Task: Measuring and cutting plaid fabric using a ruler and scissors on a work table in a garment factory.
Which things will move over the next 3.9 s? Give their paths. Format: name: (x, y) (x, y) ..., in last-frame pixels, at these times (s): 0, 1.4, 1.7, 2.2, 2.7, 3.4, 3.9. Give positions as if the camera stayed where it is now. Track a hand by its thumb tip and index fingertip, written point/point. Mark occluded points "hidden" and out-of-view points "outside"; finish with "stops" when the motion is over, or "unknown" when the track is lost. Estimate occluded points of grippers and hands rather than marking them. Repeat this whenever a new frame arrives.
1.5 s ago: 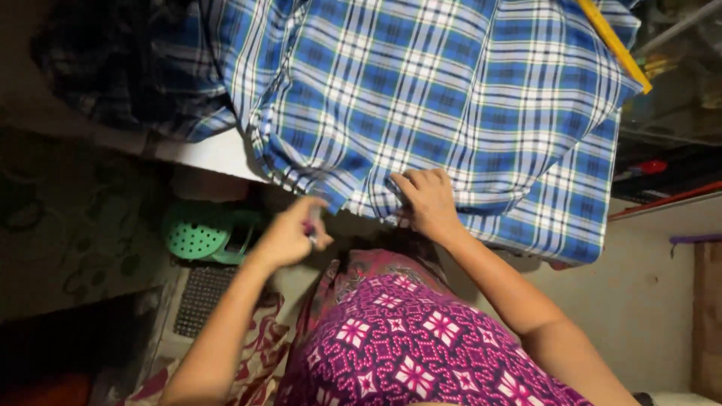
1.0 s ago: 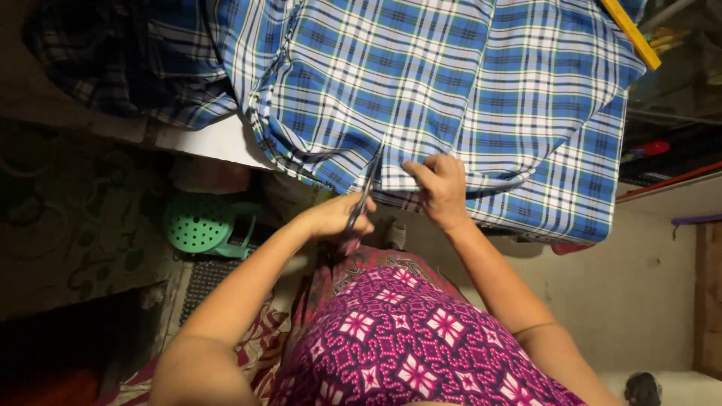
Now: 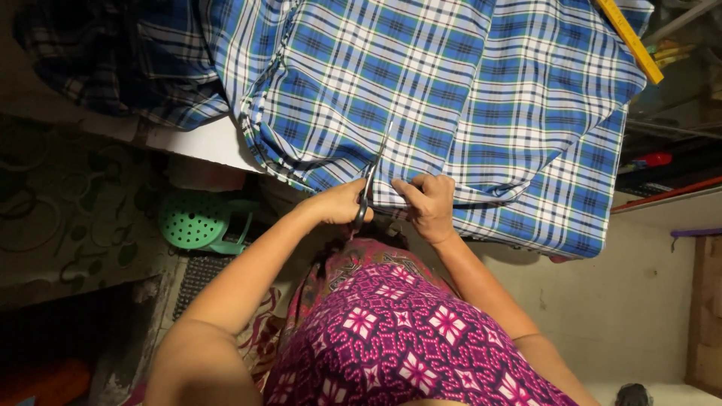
black-handled scissors with pink trim: (371, 180) (381, 159) (384, 156) (389, 136) (395, 118) (400, 98) (405, 80)
large blue plaid fabric: (400, 81) (406, 74) (406, 71) (409, 69) (412, 68) (412, 61) (412, 56)
left hand: (374, 225)/(367, 205) (388, 184)/(382, 173) (392, 185)/(387, 174) (401, 162)/(390, 152) (404, 146)/(394, 136) (412, 126)/(400, 116) (411, 106)/(405, 97)
right hand: (402, 187)/(398, 186) (410, 192)/(400, 189) (412, 192)/(401, 189) (412, 198)/(404, 192) (413, 201)/(402, 193) (415, 201)/(404, 194) (417, 212)/(403, 194)

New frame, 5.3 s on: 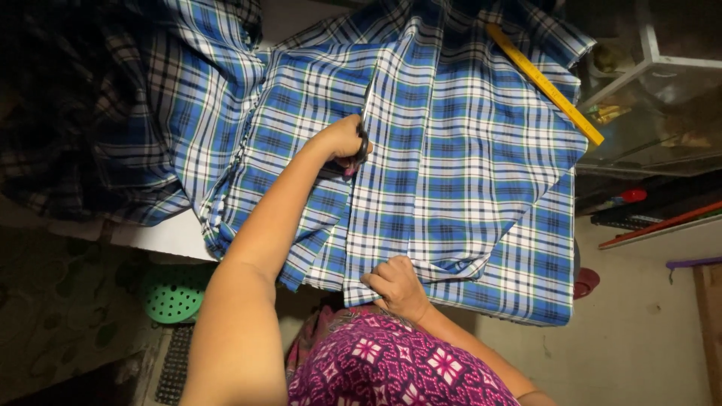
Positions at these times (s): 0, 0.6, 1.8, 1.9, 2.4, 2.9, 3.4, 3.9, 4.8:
black-handled scissors with pink trim: (364, 124) (367, 109) (300, 98) (280, 99) (241, 112) (179, 129) (176, 107) (204, 99) (63, 69)
yellow ruler: (544, 83) (544, 83) (544, 83) (544, 83) (547, 78) (666, 42) (713, 33) (704, 32) (704, 32)
large blue plaid fabric: (368, 144) (368, 142) (371, 140) (371, 140) (359, 150) (363, 114) (367, 126) (363, 130) (359, 142)
left hand: (374, 154)/(364, 139) (375, 134)/(368, 122) (301, 137)/(293, 103) (293, 138)/(274, 113) (269, 139)/(244, 123) (206, 122)/(179, 112) (204, 115)/(185, 99) (239, 113)/(211, 90) (132, 80)/(80, 55)
right hand: (373, 308)/(365, 280) (370, 305)/(365, 279) (491, 181)/(494, 163) (535, 139)/(544, 117) (554, 108)/(566, 99) (658, 89)/(669, 84) (707, 37)/outside (416, 136)/(426, 106) (479, 124)/(473, 119)

